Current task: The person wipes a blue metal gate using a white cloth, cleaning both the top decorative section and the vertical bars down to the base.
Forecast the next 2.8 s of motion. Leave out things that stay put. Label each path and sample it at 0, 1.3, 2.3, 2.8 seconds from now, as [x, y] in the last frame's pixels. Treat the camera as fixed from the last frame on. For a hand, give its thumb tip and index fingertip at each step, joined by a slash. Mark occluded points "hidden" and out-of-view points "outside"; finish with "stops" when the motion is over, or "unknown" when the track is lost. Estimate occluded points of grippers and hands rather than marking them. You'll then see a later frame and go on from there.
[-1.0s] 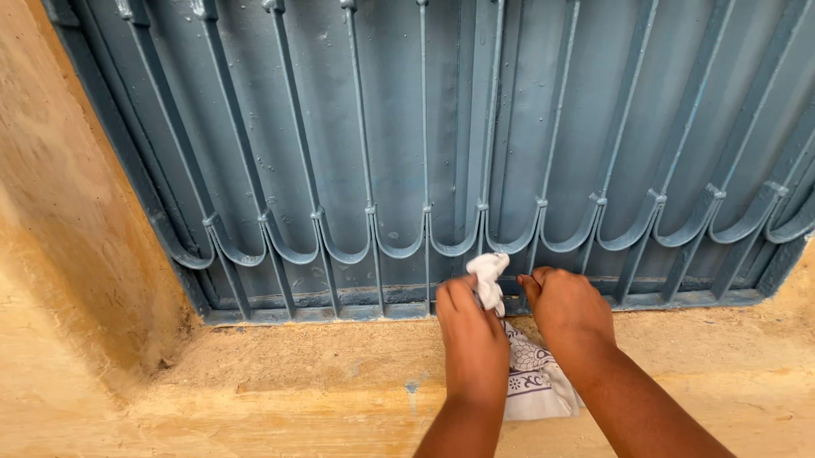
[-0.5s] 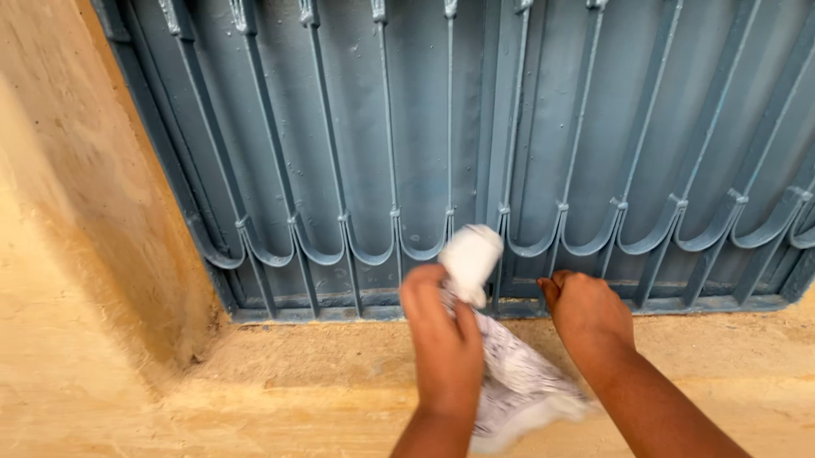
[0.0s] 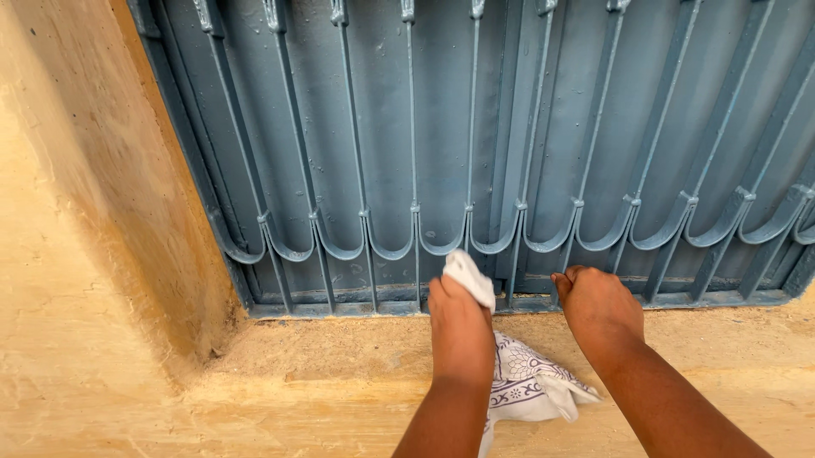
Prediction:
white cloth with purple pattern: [509, 359] [451, 363] [434, 373] [395, 269]
left hand: [483, 298]/[454, 276] [421, 279]/[405, 272] [404, 304]/[400, 290] [367, 204]/[372, 185]
right hand: [554, 275]/[565, 294] [553, 277]/[564, 305] [554, 282]/[568, 301] [406, 201]/[390, 150]

